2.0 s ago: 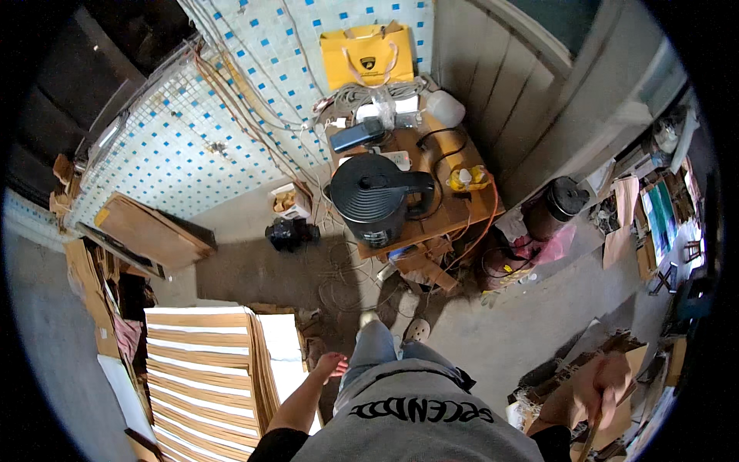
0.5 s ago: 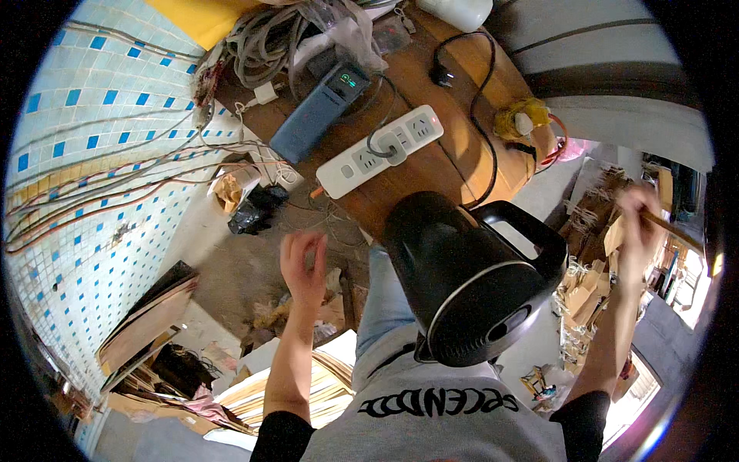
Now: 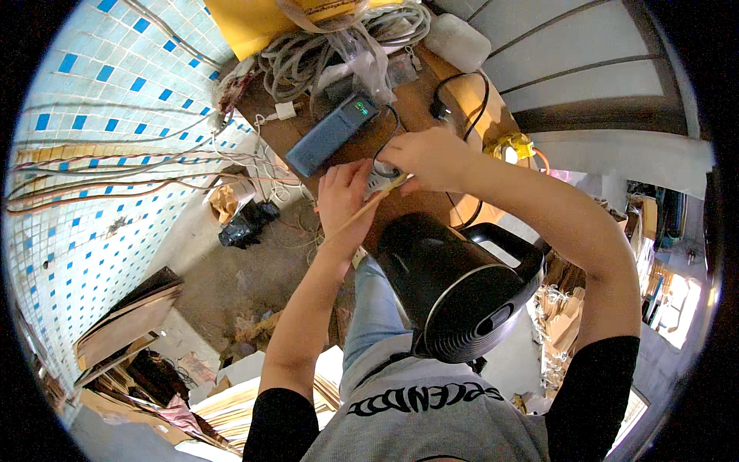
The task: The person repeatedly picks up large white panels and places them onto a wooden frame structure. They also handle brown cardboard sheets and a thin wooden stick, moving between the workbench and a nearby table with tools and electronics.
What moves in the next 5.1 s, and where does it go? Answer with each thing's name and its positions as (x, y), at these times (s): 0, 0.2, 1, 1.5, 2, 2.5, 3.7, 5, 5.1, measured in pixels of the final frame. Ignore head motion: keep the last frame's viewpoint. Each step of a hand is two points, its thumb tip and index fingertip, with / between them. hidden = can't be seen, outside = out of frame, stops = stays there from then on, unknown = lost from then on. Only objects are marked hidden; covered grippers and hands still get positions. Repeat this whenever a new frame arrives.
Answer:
thin wooden stick: (367, 208) (365, 216) (373, 211) (379, 95) (424, 28) (402, 38) (630, 361) (544, 432) (540, 432)
blue power bank with cable: (331, 134) (331, 134) (331, 134) (331, 134) (331, 134) (349, 124) (602, 406) (556, 423) (552, 423)
white charger adapter: (385, 169) (386, 171) (385, 173) (401, 145) (398, 144) (420, 140) hidden hidden hidden
left hand: (388, 193)/(368, 165) (388, 193)/(368, 167) (387, 191)/(372, 164) (423, 156)/(399, 124) (415, 146)/(401, 143) (348, 145)/(335, 112) (578, 395)/(591, 376) (550, 419)/(548, 415) (546, 421)/(543, 417)
right hand: (407, 189)/(388, 159) (402, 188)/(390, 165) (409, 183)/(391, 164) (412, 150)/(403, 125) (424, 66)/(431, 81) (415, 85)/(423, 98) (594, 388)/(593, 384) (550, 424)/(549, 426) (546, 425)/(544, 427)

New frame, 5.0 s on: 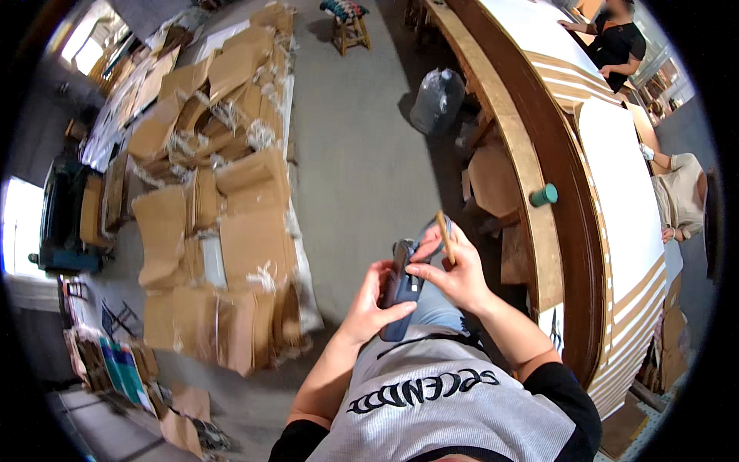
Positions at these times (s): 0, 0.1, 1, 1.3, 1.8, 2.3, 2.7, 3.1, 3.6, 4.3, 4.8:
thin wooden stick: (446, 238) (438, 201) (327, 11) (314, 1) outside outside outside outside outside outside outside
blue power bank with cable: (401, 291) (399, 248) (312, 22) (301, 7) outside (276, 21) (267, 36) (268, 35) (268, 35) hidden hidden
left hand: (412, 304)/(396, 265) (409, 253)/(399, 227) (321, 27)/(321, 31) (309, 8)/(309, 13) outside (270, 22)/(271, 29) (264, 40)/(260, 47) (273, 38)/(270, 42) (285, 25)/(287, 25) outside outside
right hand: (414, 273)/(420, 258) (412, 227)/(419, 215) (322, 17)/(321, 13) (312, 4)/(311, 1) outside outside outside outside outside outside outside

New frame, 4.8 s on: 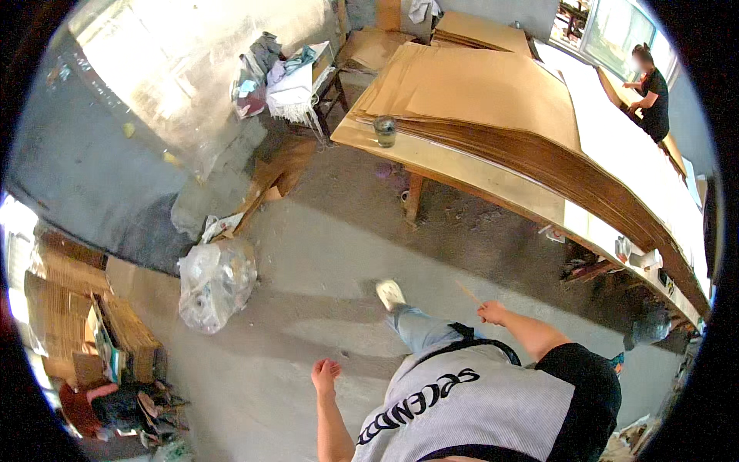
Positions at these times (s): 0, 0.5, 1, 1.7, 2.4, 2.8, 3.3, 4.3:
thin wooden stick: (470, 295) (353, 177) (319, 138) (371, 60) (423, 33) (456, 25) (453, 23) (459, 24)
left hand: (327, 361)/(328, 360) (290, 321)/(291, 323) (243, 176)/(241, 176) (320, 68)/(321, 71) (388, 29)/(388, 31) (404, 22)/(404, 24) (414, 33)/(414, 36) (423, 36)/(424, 38)
right hand: (477, 315)/(478, 317) (362, 185)/(369, 190) (329, 141)/(332, 147) (374, 63)/(376, 69) (422, 33)/(423, 37) (456, 25)/(458, 29) (457, 24)/(458, 28) (468, 25)/(468, 27)

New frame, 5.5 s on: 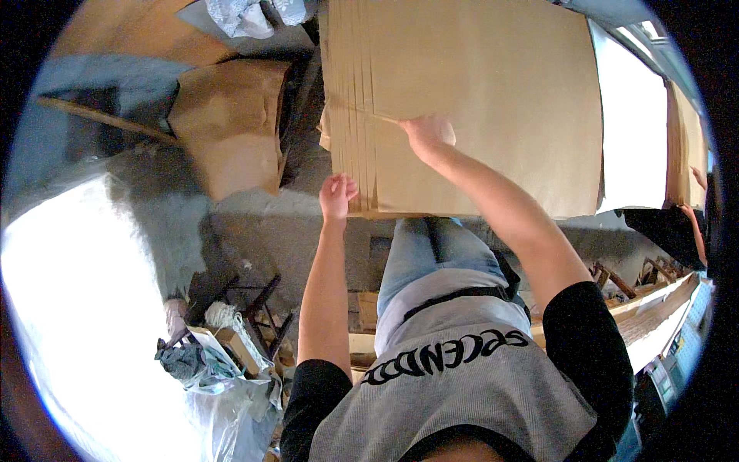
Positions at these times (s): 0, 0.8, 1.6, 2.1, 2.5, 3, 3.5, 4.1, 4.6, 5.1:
thin wooden stick: (383, 118) (538, 208) (556, 197) (566, 190) (569, 205) (611, 185) (599, 184) (626, 190) (468, 107) (386, 191)
large brown cardboard sheet: (479, 98) (471, 129) (485, 125) (511, 129) (513, 130) (504, 118) (505, 114) (495, 98) (416, 101) (385, 221)
large white sheet: (633, 127) (633, 127) (633, 127) (633, 127) (633, 127) (633, 127) (617, 143) (626, 124) (567, 135) (488, 101)
left hand: (343, 176)/(344, 176) (377, 220)/(393, 213) (421, 207)/(423, 209) (413, 209)/(419, 214) (416, 208)/(422, 212) (408, 211)/(413, 216) (409, 212)/(413, 217) (421, 213)/(427, 220) (447, 214)/(453, 218) (452, 219)/(460, 224)
right hand: (416, 130)/(411, 127) (545, 235)/(546, 232) (573, 229)/(571, 227) (577, 211)/(572, 196) (583, 226)/(576, 212) (603, 202)/(601, 202) (594, 196)/(595, 200) (630, 190)/(627, 191) (495, 141)/(498, 137) (408, 201)/(414, 194)

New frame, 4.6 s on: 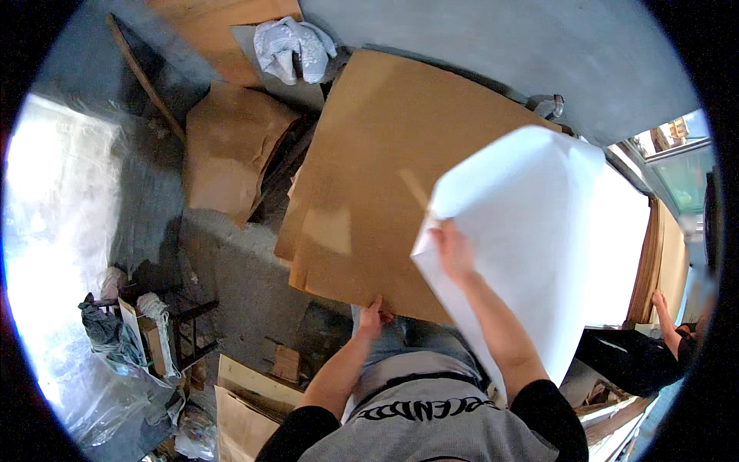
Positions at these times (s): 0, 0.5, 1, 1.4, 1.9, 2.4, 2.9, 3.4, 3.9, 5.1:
thin wooden stick: (419, 195) (325, 252) (499, 322) (505, 300) (536, 331) (538, 332) (535, 333) (506, 339) (498, 333) outside
large brown cardboard sheet: (387, 185) (322, 283) (403, 307) (397, 298) (309, 251) (312, 250) (312, 246) (312, 188) (334, 167) (606, 425)
large white sheet: (520, 243) (437, 196) (440, 214) (430, 206) (443, 239) (440, 247) (444, 247) (454, 249) (473, 246) outside
left hand: (378, 294)/(384, 300) (383, 300)/(389, 307) (370, 294)/(373, 297) (374, 296)/(376, 300) (324, 286)/(332, 290) (325, 284)/(328, 288) (322, 286)/(328, 288) (338, 285)/(345, 291) (323, 282)/(329, 285) unknown
right hand: (435, 232)/(440, 229) (340, 267)/(349, 264) (487, 316)/(479, 316) (490, 300)/(487, 301) (530, 323)/(526, 324) (532, 324)/(531, 326) (528, 327)/(526, 327) (499, 335)/(491, 339) (489, 328)/(484, 332) outside

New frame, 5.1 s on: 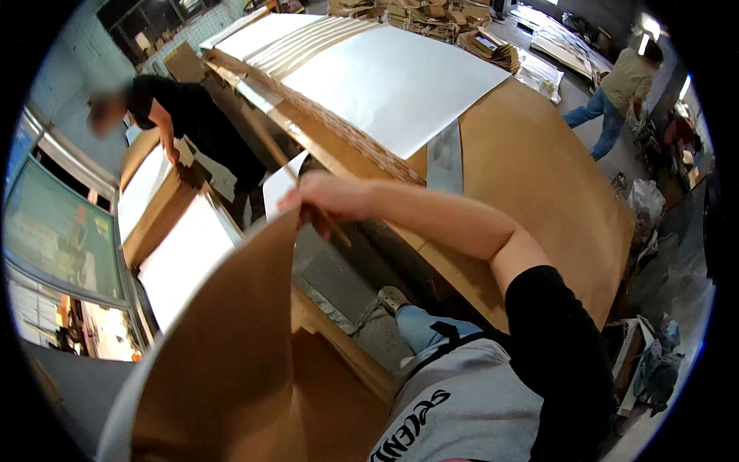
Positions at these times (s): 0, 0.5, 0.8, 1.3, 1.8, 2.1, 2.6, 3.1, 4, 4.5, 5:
thin wooden stick: (294, 176) outside outside (458, 101) (427, 198) (426, 190) (427, 186) (432, 191) (413, 190) (421, 185) (418, 175)
large brown cardboard sheet: (219, 358) (240, 10) outside (285, 9) (351, 60) (343, 66) (345, 67) (342, 71) (344, 61) (342, 59) (335, 49)
large white sheet: (281, 191) (330, 84) (351, 46) (376, 8) (396, 87) (394, 83) (393, 82) (381, 89) (403, 95) (393, 90) (389, 96)
right hand: (281, 206)/(288, 223) outside outside (477, 76)/(485, 88) (428, 182)/(434, 192) (426, 175)/(432, 187) (427, 172)/(432, 184) (434, 177)/(435, 189) (422, 177)/(422, 187) (418, 172)/(419, 181) (414, 162)/(414, 171)

